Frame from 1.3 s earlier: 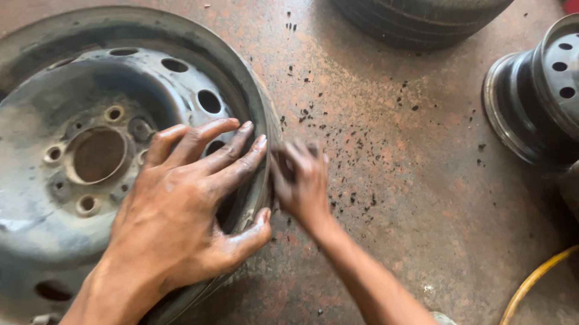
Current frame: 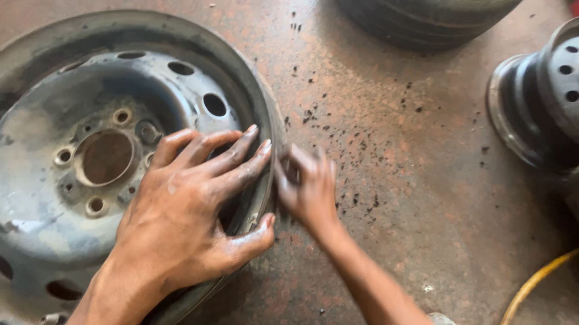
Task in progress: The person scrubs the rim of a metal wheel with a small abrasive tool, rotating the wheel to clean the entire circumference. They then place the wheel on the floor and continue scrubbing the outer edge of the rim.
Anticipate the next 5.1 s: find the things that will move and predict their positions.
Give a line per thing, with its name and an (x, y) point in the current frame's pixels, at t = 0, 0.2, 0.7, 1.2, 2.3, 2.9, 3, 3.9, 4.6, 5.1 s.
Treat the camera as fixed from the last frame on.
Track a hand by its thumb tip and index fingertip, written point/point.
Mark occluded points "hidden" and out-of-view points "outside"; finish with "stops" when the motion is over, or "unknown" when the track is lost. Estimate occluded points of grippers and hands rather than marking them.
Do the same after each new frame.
large worn steel wheel rim: (106, 161) (102, 162) (101, 166) (91, 165) (103, 161) (116, 164) (113, 163) (103, 158) (97, 173) (118, 166)
small dark abrasive piece: (289, 172) (278, 143) (282, 163) (279, 216) (283, 184) (281, 143) (286, 173) (290, 184) (285, 175) (292, 161)
left hand: (266, 226)/(258, 147) (267, 229)/(260, 148) (263, 229)/(256, 147) (265, 227)/(259, 143) (270, 229)/(262, 147) (264, 229)/(259, 150) (265, 230)/(258, 151) (264, 238)/(261, 155) (266, 250)/(259, 163) (272, 243)/(266, 161)
right hand: (272, 163)/(277, 162) (270, 145)/(273, 142) (272, 158)/(274, 156) (271, 198)/(272, 193) (272, 160)/(275, 159) (265, 139)/(271, 138) (269, 159)/(275, 158) (275, 166)/(279, 173) (269, 161)/(278, 160) (279, 164)/(287, 166)

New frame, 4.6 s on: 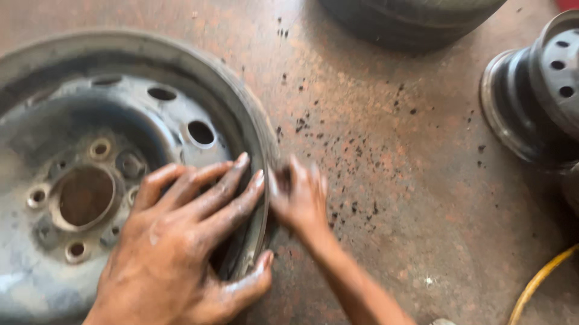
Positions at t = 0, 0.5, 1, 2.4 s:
large worn steel wheel rim: (87, 197) (108, 189) (96, 196) (114, 194)
small dark abrasive piece: (282, 181) (288, 166) (283, 184) hidden
left hand: (267, 263)/(254, 174) (272, 256)/(262, 172) (270, 252)/(256, 170) (282, 270)/(212, 286)
right hand: (266, 167)/(275, 165) (276, 170)/(284, 172) (266, 167)/(273, 167) outside

